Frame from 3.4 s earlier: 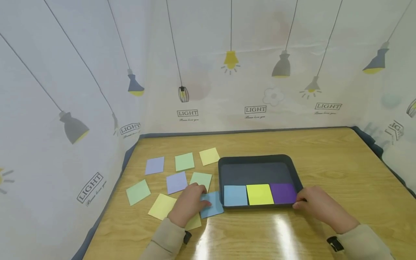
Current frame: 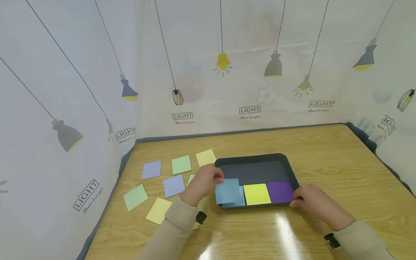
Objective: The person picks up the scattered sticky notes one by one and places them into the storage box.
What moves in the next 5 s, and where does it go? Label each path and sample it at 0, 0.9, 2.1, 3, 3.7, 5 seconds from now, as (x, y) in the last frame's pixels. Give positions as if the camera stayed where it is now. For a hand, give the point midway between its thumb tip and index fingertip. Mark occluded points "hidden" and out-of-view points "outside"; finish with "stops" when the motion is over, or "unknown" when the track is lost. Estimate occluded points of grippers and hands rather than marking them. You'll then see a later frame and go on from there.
light green sticky note: (191, 179) (191, 179) (191, 179) (191, 179) (191, 179) (202, 183)
left hand: (223, 178) (229, 185) (229, 187) (219, 170) (199, 175) (200, 178)

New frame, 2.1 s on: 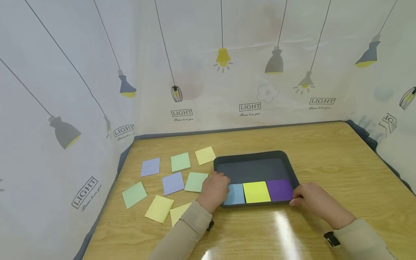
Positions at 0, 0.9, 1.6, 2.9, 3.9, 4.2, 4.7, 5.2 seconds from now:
light green sticky note: (196, 182) (196, 182) (196, 182) (202, 183) (201, 183) (201, 179) (212, 173) (225, 172)
left hand: (228, 185) (219, 168) (199, 173) (199, 176) (197, 170) (196, 167) (204, 162) (213, 162)

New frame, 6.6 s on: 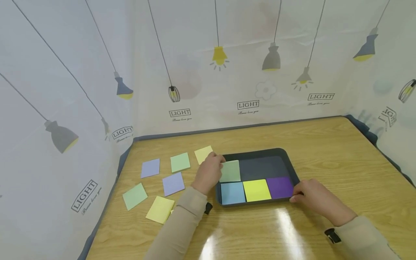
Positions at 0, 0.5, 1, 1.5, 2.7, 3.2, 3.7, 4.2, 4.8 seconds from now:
left hand: (224, 162) (225, 162) (224, 162) (225, 164) (224, 163) (209, 156) (186, 159) (179, 158) (180, 157)

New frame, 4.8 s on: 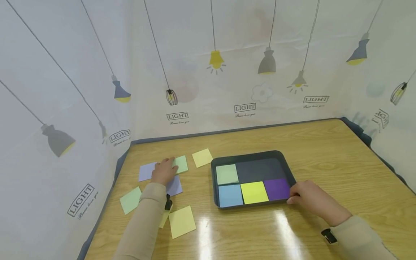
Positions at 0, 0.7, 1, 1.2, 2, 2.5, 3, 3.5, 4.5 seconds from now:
light green sticky note: (180, 165) (180, 165) (180, 164) (180, 164) (181, 165) (184, 163) (188, 160) (191, 155) (214, 161)
left hand: (178, 160) (179, 160) (179, 159) (178, 159) (175, 156) (179, 155) (185, 153) (188, 150) (209, 151)

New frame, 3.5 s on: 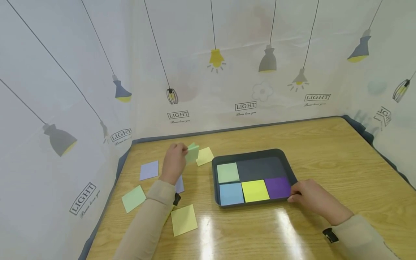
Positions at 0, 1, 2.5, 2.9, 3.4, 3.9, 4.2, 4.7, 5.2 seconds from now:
light green sticky note: (191, 154) (214, 160) (228, 168) stops
left hand: (189, 149) (210, 150) (224, 159) (225, 162) (226, 163) (225, 164) (225, 164) (214, 168) (190, 179)

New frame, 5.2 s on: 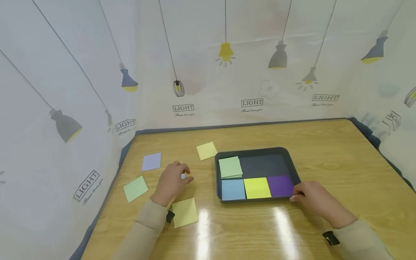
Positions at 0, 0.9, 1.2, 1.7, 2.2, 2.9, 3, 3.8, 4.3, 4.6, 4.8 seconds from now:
pale yellow sticky note: (161, 202) (162, 203) (163, 204) (162, 203) (166, 193) (185, 176) (190, 173) (226, 161) (245, 160) (252, 163) (255, 165)
left hand: (193, 174) (172, 192) (172, 192) (171, 190) (173, 179) (187, 165) (191, 162) (225, 148) (241, 151) (249, 151) (252, 153)

